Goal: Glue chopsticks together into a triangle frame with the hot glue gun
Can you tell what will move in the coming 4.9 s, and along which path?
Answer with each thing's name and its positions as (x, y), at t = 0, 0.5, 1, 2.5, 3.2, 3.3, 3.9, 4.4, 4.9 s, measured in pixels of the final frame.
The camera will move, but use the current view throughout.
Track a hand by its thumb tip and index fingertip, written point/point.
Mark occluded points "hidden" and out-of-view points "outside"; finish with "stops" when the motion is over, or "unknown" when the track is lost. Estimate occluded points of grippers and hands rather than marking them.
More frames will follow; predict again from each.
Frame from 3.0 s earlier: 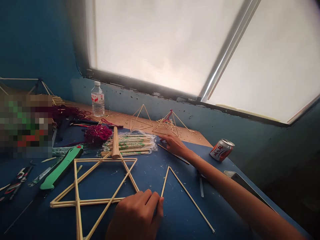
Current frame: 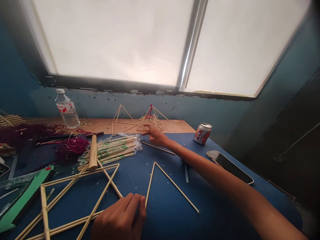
right hand: (151, 138)/(142, 126) (150, 139)/(140, 129) (149, 139)/(140, 129) (148, 142)/(138, 134) (152, 138)/(142, 130) (152, 139)/(142, 132) (155, 151)/(141, 147) (152, 140)/(142, 135) (149, 151)/(142, 148)

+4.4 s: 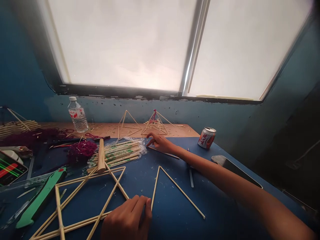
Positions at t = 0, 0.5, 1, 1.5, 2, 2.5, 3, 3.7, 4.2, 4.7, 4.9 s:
V-shaped pair of glued chopsticks: (159, 167) (159, 167) (159, 167) (159, 167) (159, 167) (159, 167) (159, 167) (161, 168) (160, 167) (161, 145) (164, 144)
left hand: (147, 201)/(144, 215) (147, 200)/(145, 215) (146, 201)/(144, 214) (146, 200)/(144, 214) (147, 200)/(144, 215) (146, 200)/(145, 213) (145, 200)/(143, 214) (160, 180)/(155, 180) (160, 174)/(154, 176) (165, 161)/(160, 160) (171, 158)/(164, 157)
right hand: (157, 144)/(146, 138) (154, 155)/(147, 152) (158, 142)/(147, 136) (150, 147)/(143, 141) (153, 146)/(145, 139) (155, 142)/(146, 134) (160, 137)/(154, 137) (178, 185)/(179, 185) (170, 173)/(170, 176) (172, 160)/(170, 158) (175, 159)/(170, 156)

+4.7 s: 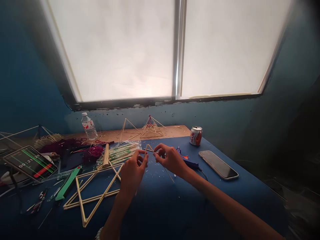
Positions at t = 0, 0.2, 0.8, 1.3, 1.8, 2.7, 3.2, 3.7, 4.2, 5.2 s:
V-shaped pair of glued chopsticks: (148, 145) (149, 143) (155, 142) (155, 141) (151, 136) (153, 135) (148, 132) (103, 150) (102, 161) (102, 159)
thick wooden handle: (106, 155) (106, 155) (106, 155) (106, 155) (106, 155) (114, 147) (113, 151) stops
left hand: (148, 155)/(147, 155) (150, 152)/(148, 153) (148, 164)/(147, 156) (147, 164)/(148, 158) (98, 163)/(104, 158) (116, 149)/(120, 149) (100, 156)/(104, 156) (81, 184)/(87, 176) (77, 188)/(79, 189) (77, 193)/(80, 187)
right hand: (154, 154)/(154, 154) (154, 153)/(152, 152) (162, 155)/(162, 155) (160, 156)/(162, 157) (158, 151)/(158, 152) (161, 150)/(161, 153) (155, 148)/(157, 149) (109, 161)/(110, 167) (112, 168)/(117, 171) (112, 176)/(115, 171)

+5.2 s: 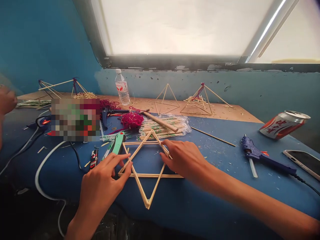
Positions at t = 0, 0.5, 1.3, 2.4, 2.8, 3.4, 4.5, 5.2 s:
left hand: (129, 163)/(129, 156) (125, 166)/(124, 166) (123, 166)/(121, 169) (124, 165)/(121, 168) (123, 166)/(122, 167) (123, 166)/(122, 168) (123, 166)/(120, 168) (122, 167)/(119, 169)
right hand: (163, 152)/(163, 146) (164, 152)/(164, 149) (168, 149)/(166, 151) (168, 148)/(166, 152) (167, 150)/(163, 149) (168, 150)/(165, 152) stops

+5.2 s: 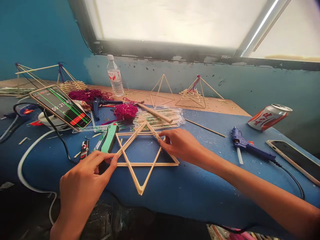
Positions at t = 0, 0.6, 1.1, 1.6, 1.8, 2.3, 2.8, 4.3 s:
V-shaped pair of glued chopsticks: (146, 122) (146, 122) (147, 122) (186, 133) (208, 137) (206, 132) (210, 131) (209, 133)
single wooden chopstick: (205, 128) (205, 128) (205, 128) (205, 128) (205, 128) (205, 128) (204, 127) (206, 171)
right hand: (160, 140)/(159, 141) (160, 140)/(162, 147) (161, 139)/(160, 141) (218, 156)/(211, 154) (231, 161)/(223, 158) (224, 152)/(217, 149) (213, 128)/(210, 130) (231, 174)/(230, 179)

